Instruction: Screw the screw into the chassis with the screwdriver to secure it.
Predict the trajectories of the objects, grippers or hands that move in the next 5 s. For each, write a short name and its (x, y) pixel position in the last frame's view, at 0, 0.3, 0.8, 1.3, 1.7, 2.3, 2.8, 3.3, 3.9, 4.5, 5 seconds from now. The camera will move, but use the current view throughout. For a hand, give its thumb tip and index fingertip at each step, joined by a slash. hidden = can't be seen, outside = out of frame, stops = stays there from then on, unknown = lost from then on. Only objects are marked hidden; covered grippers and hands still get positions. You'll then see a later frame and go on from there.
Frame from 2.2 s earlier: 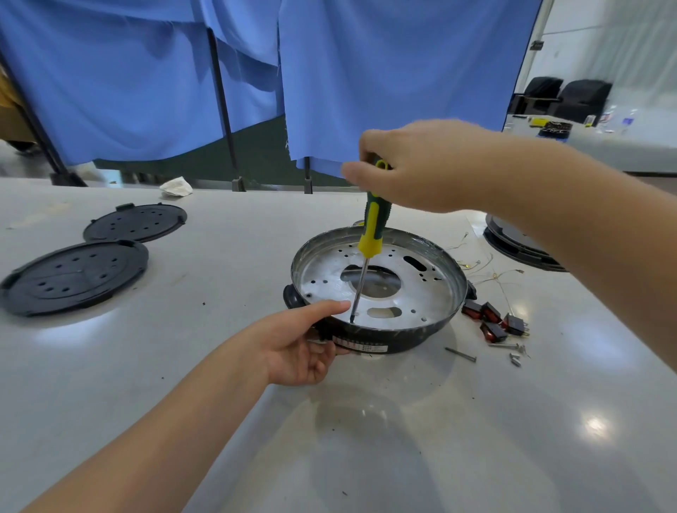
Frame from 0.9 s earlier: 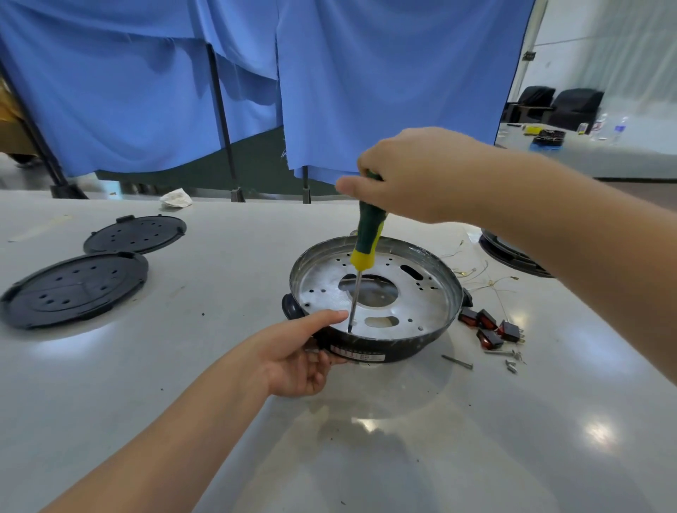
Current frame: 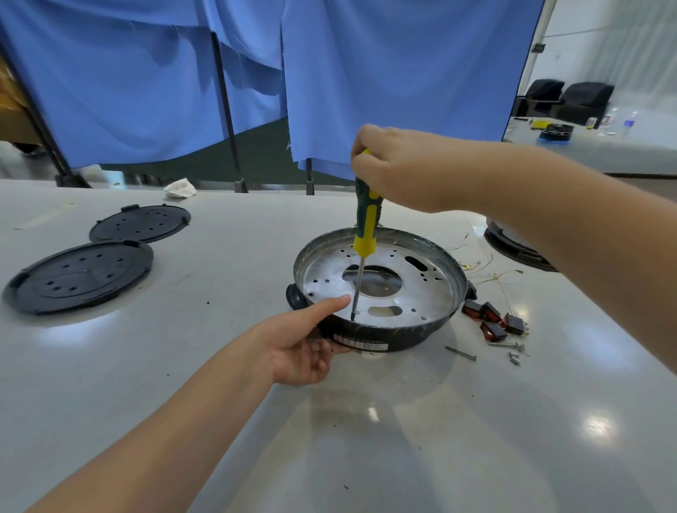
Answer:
green and yellow screwdriver: (366, 235) (376, 239) (364, 236) (370, 238) (374, 240) (371, 236) (375, 239) (371, 238) (375, 239) (396, 248) (399, 251)
right hand: (349, 155)/(363, 178) (364, 159)/(387, 177) (360, 171)/(360, 175) (348, 168)/(360, 181) (350, 172)/(399, 182) (370, 169)/(354, 173) (362, 168)/(391, 188) (348, 174)/(403, 175) (348, 156)/(404, 175) (389, 174)/(439, 192) (384, 189)/(463, 199)

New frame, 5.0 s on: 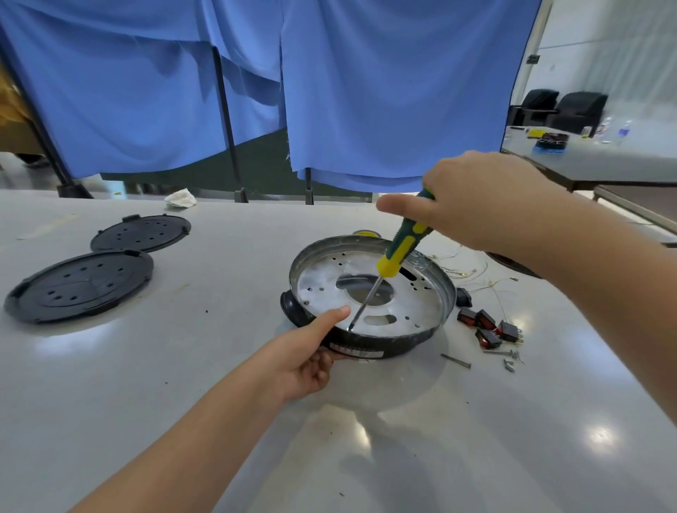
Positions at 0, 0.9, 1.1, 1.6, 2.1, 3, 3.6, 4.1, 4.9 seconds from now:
green and yellow screwdriver: (392, 260) (387, 250) (423, 229) (465, 260) (481, 284) (500, 301) (532, 310) (548, 316) (555, 316)
round black chassis with perforated metal plate: (372, 296) (371, 296) (372, 297) (364, 302) (359, 303) (356, 317) stops
left hand: (352, 314)/(345, 335) (353, 311)/(348, 344) (353, 308)/(341, 350) (339, 324)/(332, 345) (331, 325)/(316, 354) (271, 289)/(275, 313) (249, 342)/(261, 306) (299, 377)/(337, 326) (386, 386)/(388, 307)
right hand: (377, 201)/(454, 210) (372, 184)/(426, 207) (428, 159)/(455, 192) (507, 202)/(495, 233) (531, 226)/(518, 256) (561, 272)/(543, 291) (596, 295)/(574, 311) (617, 315)/(601, 329) (587, 322)/(595, 333)

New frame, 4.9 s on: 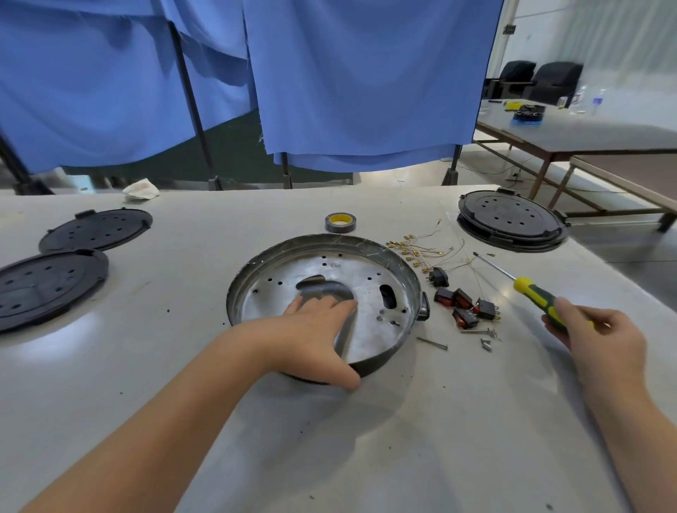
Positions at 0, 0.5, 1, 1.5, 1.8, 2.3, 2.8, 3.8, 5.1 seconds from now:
green and yellow screwdriver: (531, 291) (530, 292) (523, 308) (514, 307) stops
round black chassis with perforated metal plate: (325, 306) (324, 305) (325, 305) (324, 305) (321, 305) (320, 305) (323, 305) (343, 270) (334, 261)
left hand: (359, 377)/(360, 293) (363, 376)/(360, 291) (361, 373)/(360, 292) (357, 375)/(356, 295) (343, 379)/(350, 297) (338, 375)/(351, 288) (340, 373)/(355, 289) (277, 282)/(239, 272) (271, 296)/(292, 289)
right hand: (562, 295)/(570, 305) (551, 307)/(567, 313) (533, 324)/(557, 334) (421, 288)/(413, 289) (409, 290)/(403, 298) (411, 296)/(405, 302) (414, 303)/(410, 306) (413, 306)/(413, 298) (414, 300)/(406, 290)

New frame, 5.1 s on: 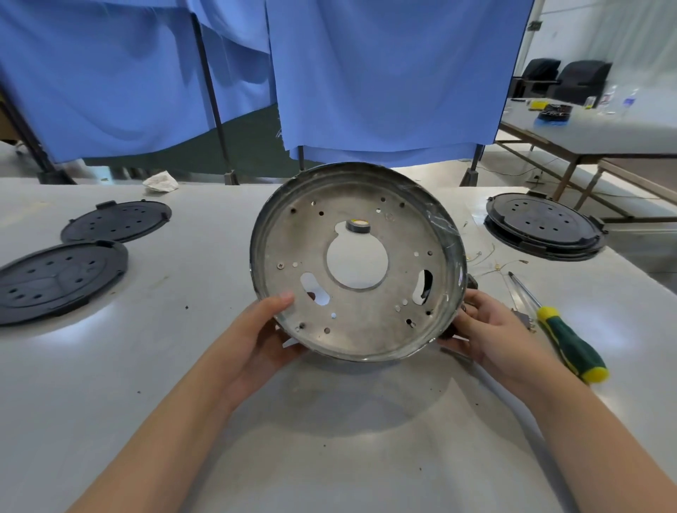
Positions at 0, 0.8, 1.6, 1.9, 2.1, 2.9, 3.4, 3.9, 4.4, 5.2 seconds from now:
round black chassis with perforated metal plate: (358, 262) (347, 297) (351, 297) (356, 297) (354, 297) (347, 298) (351, 289) (352, 290) (355, 284) (359, 277)
left hand: (296, 299)/(317, 292) (254, 278)/(308, 284) (278, 302)/(316, 292) (275, 293)/(314, 293) (275, 292)/(312, 289) (273, 291)/(290, 294) (271, 293)/(287, 295) (268, 296)/(282, 301) (271, 284)/(291, 286) (269, 272)/(299, 272)
right hand: (445, 309)/(436, 298) (445, 325)/(431, 340) (443, 298)/(440, 300) (450, 291)/(443, 298) (449, 295)/(441, 299) (436, 306)/(431, 305) (439, 303)/(432, 300) (436, 306)/(431, 302) (438, 292)/(440, 297) (447, 271)/(448, 276)

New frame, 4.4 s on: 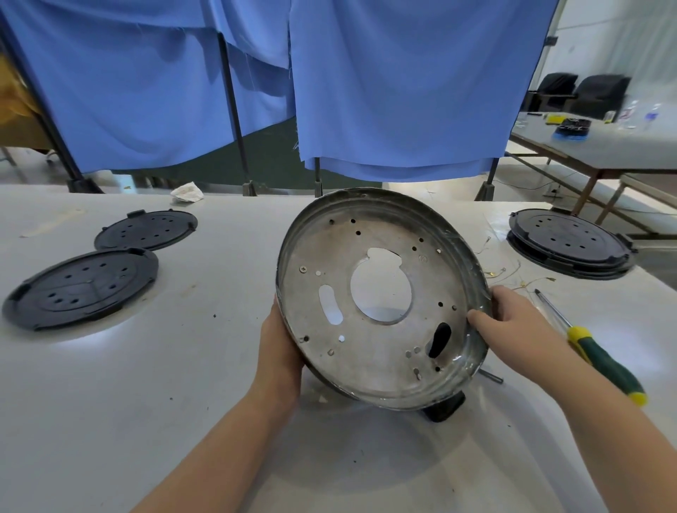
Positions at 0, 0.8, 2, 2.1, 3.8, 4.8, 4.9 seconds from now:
green and yellow screwdriver: (588, 346) (588, 346) (588, 346) (588, 346) (588, 346) (592, 312) (584, 282)
round black chassis with perforated metal plate: (383, 298) (387, 292) (385, 286) (383, 288) (375, 307) (388, 328) (396, 329)
left hand: (301, 296)/(321, 299) (299, 284)/(329, 285) (296, 282)/(331, 280) (292, 284)/(328, 280) (284, 285)/(324, 289) (312, 314)/(336, 316) (321, 312)/(340, 316)
right hand: (466, 309)/(468, 314) (476, 287)/(477, 293) (480, 270)/(490, 278) (478, 271)/(486, 282) (473, 306)/(481, 314) (587, 321)/(597, 328) (573, 287)/(575, 284)

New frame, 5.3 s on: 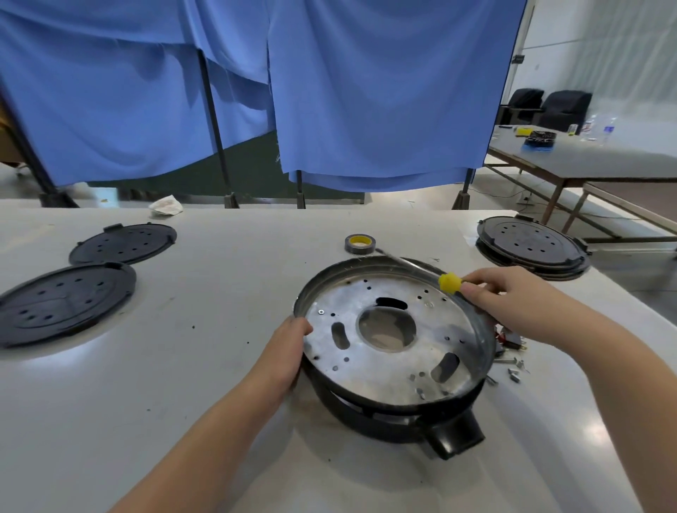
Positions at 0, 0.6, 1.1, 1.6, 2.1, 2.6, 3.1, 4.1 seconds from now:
green and yellow screwdriver: (450, 282) (392, 252) (363, 241) (349, 240) (345, 242) (336, 243) (340, 246) (332, 242)
round black chassis with perforated metal plate: (394, 345) (398, 348) (397, 348) (397, 349) (404, 358) (410, 366) stops
left hand: (310, 327)/(324, 334) (314, 302)/(323, 312) (312, 303)/(317, 316) (311, 303)/(320, 310) (312, 303)/(320, 322) (315, 305)/(322, 324) (314, 302)/(333, 297) (350, 286)/(337, 283)
right hand: (455, 284)/(453, 294) (406, 216)/(424, 202) (375, 199)/(393, 190) (354, 202)/(375, 185) (328, 189)/(380, 183) (346, 196)/(329, 198) (342, 191)/(330, 191) (313, 187)/(345, 183)

